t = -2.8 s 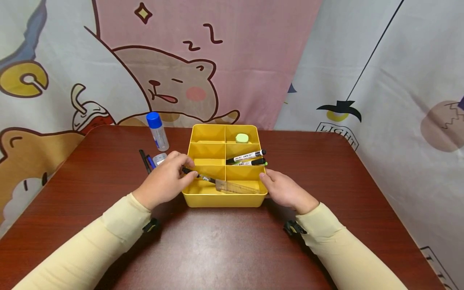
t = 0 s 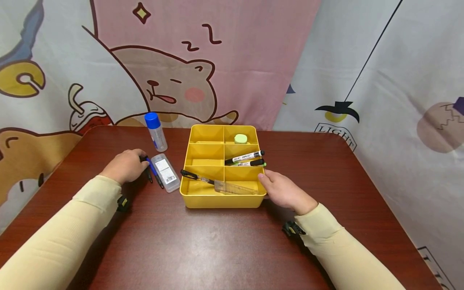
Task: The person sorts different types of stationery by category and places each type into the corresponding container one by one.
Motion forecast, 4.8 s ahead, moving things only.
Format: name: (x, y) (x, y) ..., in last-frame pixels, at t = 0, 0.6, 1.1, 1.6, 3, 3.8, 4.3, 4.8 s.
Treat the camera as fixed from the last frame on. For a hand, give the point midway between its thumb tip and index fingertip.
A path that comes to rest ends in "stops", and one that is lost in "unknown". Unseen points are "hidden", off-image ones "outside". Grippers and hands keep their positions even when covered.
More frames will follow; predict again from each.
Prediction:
slim all-black pen: (148, 171) (143, 161) (140, 159) (137, 156) (137, 146) (150, 143) (157, 145) (164, 148)
left hand: (147, 160) (146, 161) (139, 162) (135, 159) (138, 138) (148, 133) (153, 131) (159, 130)

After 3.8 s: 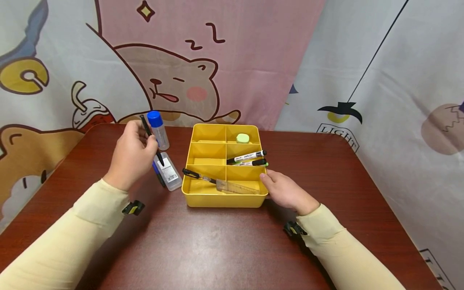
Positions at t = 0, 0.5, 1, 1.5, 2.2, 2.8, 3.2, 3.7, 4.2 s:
slim all-black pen: (153, 141) (160, 143) (167, 147) (167, 148) (172, 154) (179, 163) (180, 167) (184, 172) (187, 175)
left hand: (151, 131) (156, 129) (162, 129) (160, 129) (166, 139) (173, 150) (176, 156) (181, 164) (183, 169)

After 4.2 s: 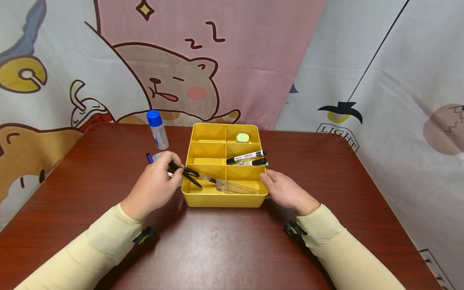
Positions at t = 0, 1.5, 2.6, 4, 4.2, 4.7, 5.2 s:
slim all-black pen: (186, 175) (193, 178) stops
blue pen with black grip: (150, 159) (150, 159) (150, 159) (150, 159) (150, 159) (156, 170) (156, 169)
left hand: (182, 169) (188, 176) (186, 171) (153, 153) (154, 155) (157, 160) (158, 162)

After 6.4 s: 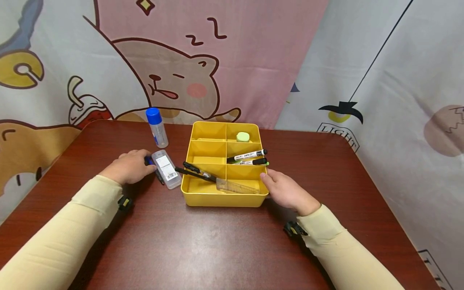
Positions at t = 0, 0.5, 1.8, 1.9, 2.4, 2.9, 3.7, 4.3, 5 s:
blue pen with black grip: (155, 169) (156, 172) hidden hidden (145, 153) (139, 151) (144, 147) (150, 143) (162, 150)
left hand: (153, 161) (152, 162) (145, 164) (146, 163) (148, 154) (145, 138) (142, 121) (144, 118) (159, 129)

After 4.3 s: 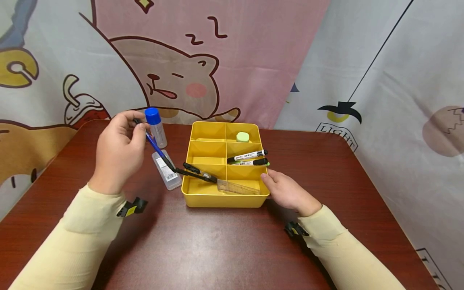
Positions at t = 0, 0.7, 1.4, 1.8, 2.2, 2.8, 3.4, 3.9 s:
blue pen with black grip: (155, 147) (170, 154) (181, 161) (183, 164) (184, 166) (185, 169) (189, 173) (192, 173)
left hand: (143, 118) (159, 130) (172, 141) (176, 147) (177, 151) (178, 156) (179, 162) (178, 166)

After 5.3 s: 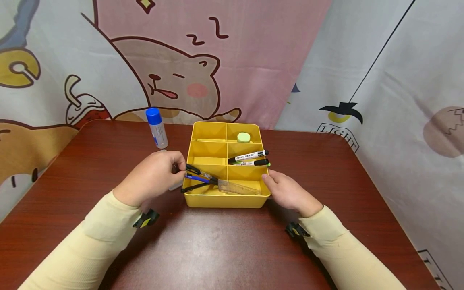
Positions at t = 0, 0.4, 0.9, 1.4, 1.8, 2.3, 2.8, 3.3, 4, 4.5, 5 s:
left hand: (183, 174) (185, 177) (188, 178) (186, 166) (181, 156) (178, 155) (178, 160) (180, 166) (185, 179) (184, 182) (181, 180)

